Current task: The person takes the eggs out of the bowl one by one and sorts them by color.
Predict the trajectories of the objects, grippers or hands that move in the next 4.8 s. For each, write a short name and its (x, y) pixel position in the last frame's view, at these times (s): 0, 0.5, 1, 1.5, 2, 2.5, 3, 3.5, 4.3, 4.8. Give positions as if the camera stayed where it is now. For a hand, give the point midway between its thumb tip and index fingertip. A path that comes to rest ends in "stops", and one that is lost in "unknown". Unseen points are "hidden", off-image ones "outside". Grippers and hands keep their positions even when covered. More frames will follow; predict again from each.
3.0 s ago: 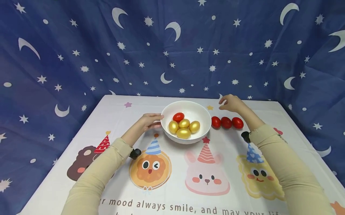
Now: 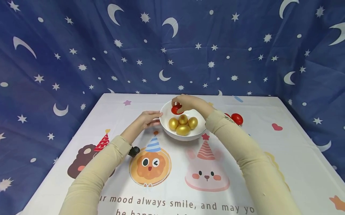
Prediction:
red egg: (177, 109) (182, 109) (191, 110) (201, 111) (215, 113) (230, 116) (240, 118) (250, 116) (249, 119) (249, 120)
right hand: (174, 108) (179, 111) (188, 111) (198, 112) (211, 113) (226, 116) (236, 116) (247, 114) (244, 116) (244, 117)

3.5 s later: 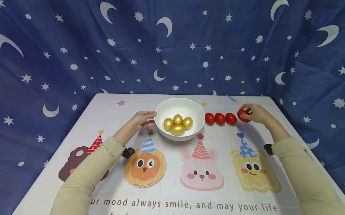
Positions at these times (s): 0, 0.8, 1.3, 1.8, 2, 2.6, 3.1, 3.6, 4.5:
right hand: (240, 114) (238, 116) (238, 117) (236, 115) (237, 114) (237, 110) (229, 105) (216, 102) (184, 110)

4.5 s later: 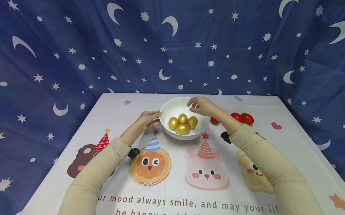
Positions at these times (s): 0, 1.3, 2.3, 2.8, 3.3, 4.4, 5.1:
gold egg: (174, 123) (174, 123) (174, 127) (174, 126) (175, 125) (180, 121) (193, 119)

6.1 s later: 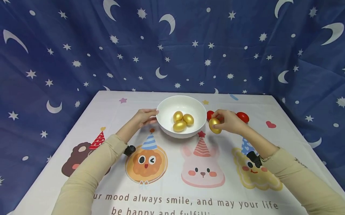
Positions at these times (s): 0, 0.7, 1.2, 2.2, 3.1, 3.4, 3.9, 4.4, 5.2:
gold egg: (215, 125) (215, 130) (214, 130) stops
right hand: (212, 123) (211, 128) (209, 128) (211, 124) (202, 114) (196, 113) (188, 110) (180, 107) (175, 107)

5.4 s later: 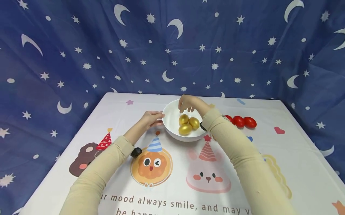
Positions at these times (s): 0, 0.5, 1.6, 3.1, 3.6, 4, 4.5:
gold egg: (184, 120) (184, 120) (185, 120) (187, 116) (188, 115) (190, 114) (196, 116)
right hand: (179, 111) (179, 116) (180, 119) (182, 115) (184, 113) (187, 114) (192, 115)

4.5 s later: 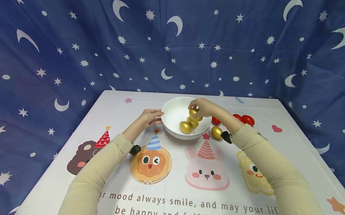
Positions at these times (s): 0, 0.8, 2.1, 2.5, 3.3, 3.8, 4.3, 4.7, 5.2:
gold egg: (195, 114) (207, 118) (229, 126) (232, 129) (230, 133) stops
right hand: (191, 113) (203, 117) (225, 126) (227, 128) (225, 131) (224, 131) (226, 131) (225, 127) (221, 124)

